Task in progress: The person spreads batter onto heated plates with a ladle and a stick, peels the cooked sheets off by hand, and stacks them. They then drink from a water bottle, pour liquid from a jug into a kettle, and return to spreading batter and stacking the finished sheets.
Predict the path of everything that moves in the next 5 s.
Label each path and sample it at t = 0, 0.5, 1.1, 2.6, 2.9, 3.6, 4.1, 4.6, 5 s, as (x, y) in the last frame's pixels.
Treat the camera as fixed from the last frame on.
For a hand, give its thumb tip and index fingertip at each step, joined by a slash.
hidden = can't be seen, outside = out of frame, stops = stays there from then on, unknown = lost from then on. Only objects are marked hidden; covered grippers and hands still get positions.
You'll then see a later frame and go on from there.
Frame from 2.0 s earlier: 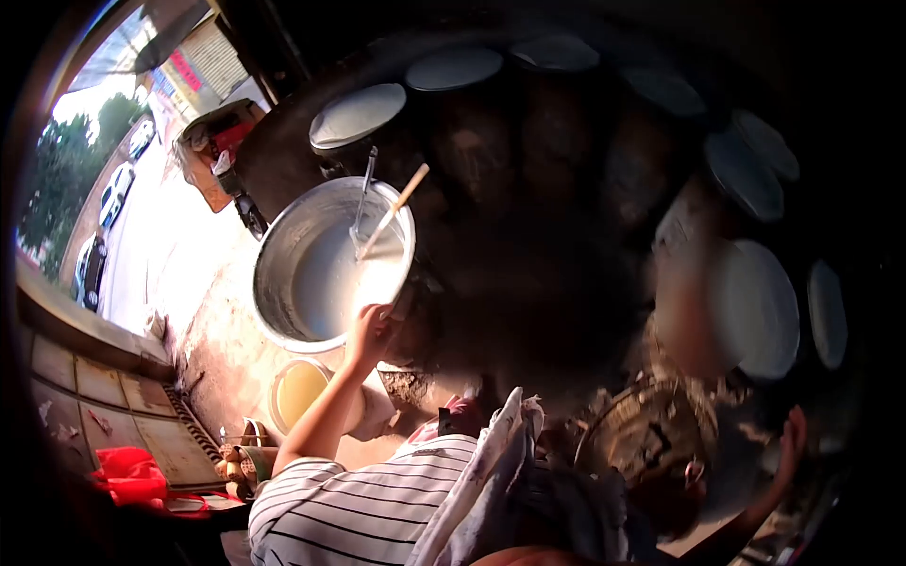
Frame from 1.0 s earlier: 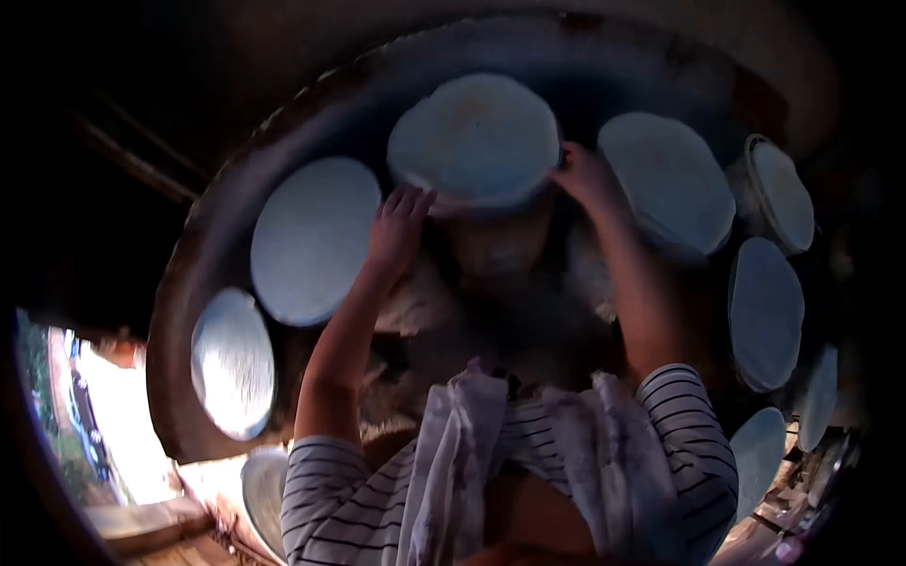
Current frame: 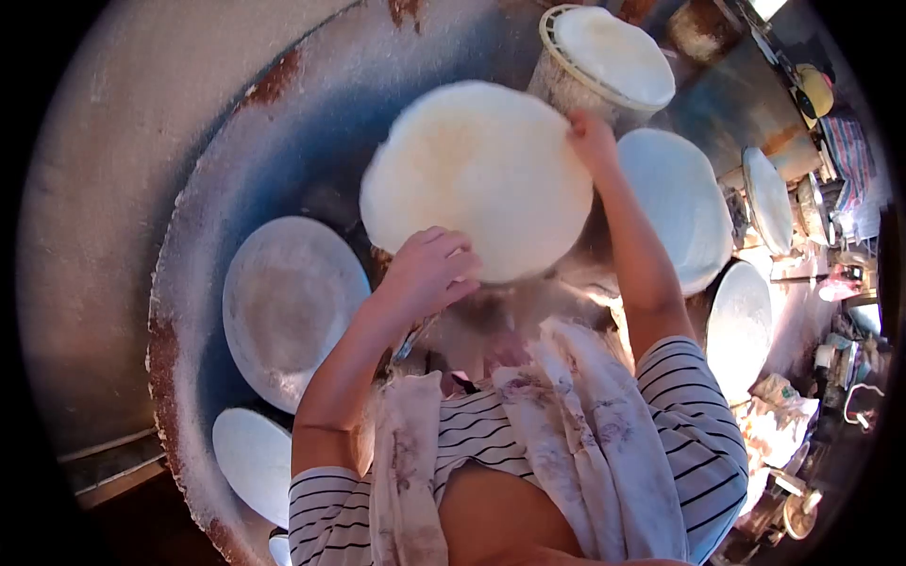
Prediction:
round thin cooked sheet: (477, 180) (502, 172) (519, 141) (735, 189) (778, 190) (796, 203) (790, 205) (816, 213) hidden
left hand: (462, 283)/(470, 262) (455, 96)/(455, 79) (419, 52)/(418, 35) (683, 123)/(682, 118) (753, 114)/(748, 107) (768, 187)/(775, 189) (760, 186)/(769, 184) (762, 279)/(748, 261) (576, 500)/(562, 493)
right hand: (569, 132)/(572, 115) (578, 146)/(586, 132) (611, 148)/(620, 140) (761, 228)/(766, 218) (802, 237)/(804, 231) (797, 244)/(794, 242) (789, 252)/(788, 245) (768, 287)/(756, 285) (562, 438)/(552, 445)

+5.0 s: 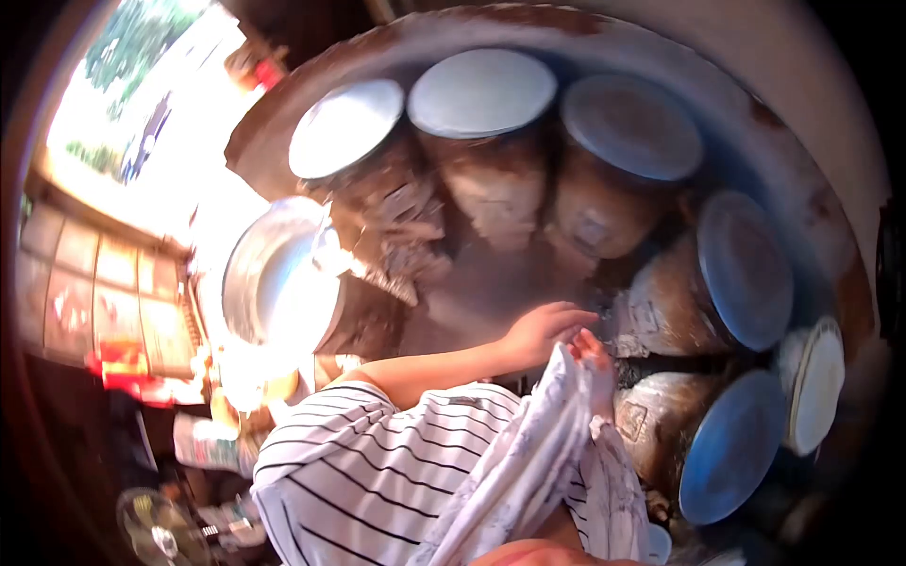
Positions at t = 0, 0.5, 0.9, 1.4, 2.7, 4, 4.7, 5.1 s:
round thin cooked sheet: (345, 127) (345, 127) (344, 126) (341, 114) (482, 85) (469, 71) (468, 67) (471, 58)
left hand: (577, 332)/(590, 316) (318, 241)/(308, 229) (306, 162)/(300, 173) (291, 130)/(292, 137) (450, 38)/(449, 40) (462, 120)/(467, 107) (477, 110)/(476, 102) (466, 88)/(466, 84)
right hand: (594, 343)/(581, 334) (413, 210)/(409, 212) (371, 209)/(369, 215) (429, 153)/(425, 157) (538, 77)/(550, 74) (521, 80)/(515, 79) (520, 69)/(512, 64) (522, 71)/(519, 68)

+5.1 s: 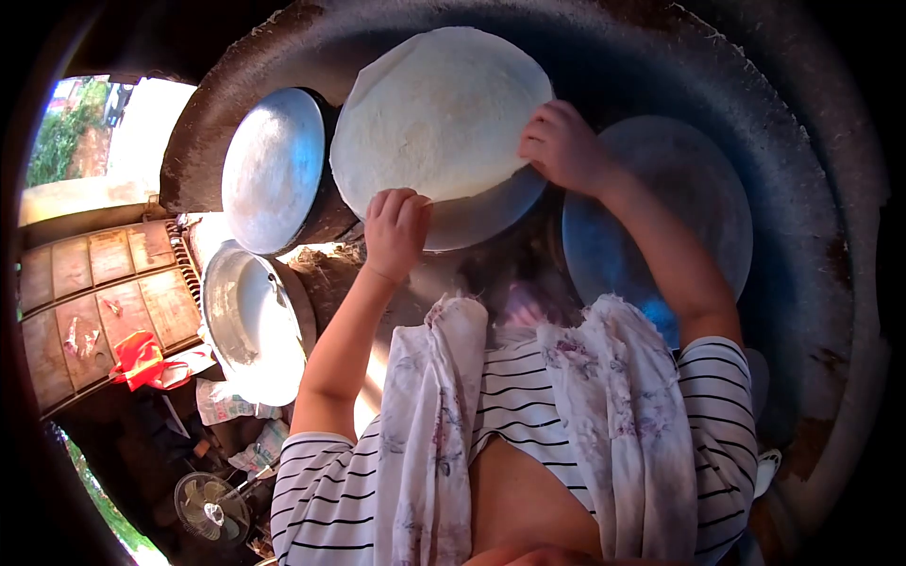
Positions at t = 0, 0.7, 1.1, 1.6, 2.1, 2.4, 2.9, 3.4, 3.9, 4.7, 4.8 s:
round thin cooked sheet: (440, 120) (442, 127) (447, 158) (444, 144) (432, 144) (425, 142) (378, 139) (427, 123) (480, 409) outside outside
left hand: (425, 205)/(423, 199) (429, 229)/(427, 221) (388, 88)/(377, 69) (368, 76)/(367, 74) (363, 78)/(362, 77) (362, 81)/(360, 79) (315, 89)/(317, 85) (378, 53)/(371, 43) (237, 367)/(218, 355) outside outside
right hand: (532, 157)/(528, 153) (560, 180)/(551, 157) (550, 115)/(554, 88) (531, 70)/(542, 55) (497, 59)/(505, 57) (479, 59)/(485, 58) (431, 77)/(432, 71) (605, 142)/(612, 118) (592, 354)/(607, 345) outside outside

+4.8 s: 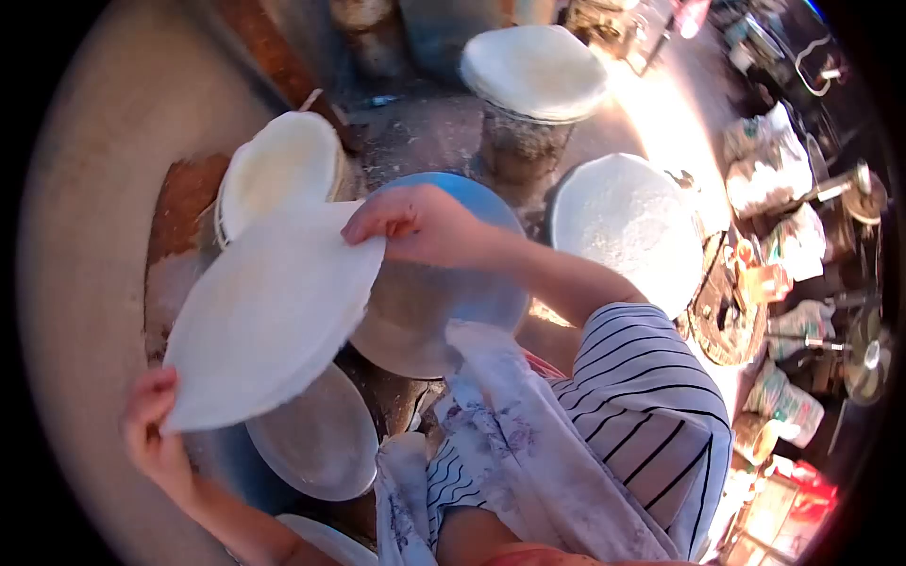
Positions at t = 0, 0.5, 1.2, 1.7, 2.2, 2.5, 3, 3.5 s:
metal ladle: (602, 557) (602, 557) (602, 557) (602, 557) (602, 557) (602, 557) (598, 548) (636, 544)
round thin cooked sheet: (272, 314) (455, 232) (548, 56) (540, 60) hidden hidden hidden hidden
left hand: (174, 407)/(166, 402) (330, 147)/(323, 143) (503, 89)/(510, 79) (464, 206)/(444, 179) outside outside outside outside
right hand: (377, 254)/(355, 240) (578, 169)/(574, 174) (613, 83)/(603, 75) (620, 87)/(612, 74) (621, 558)/outside outside outside outside

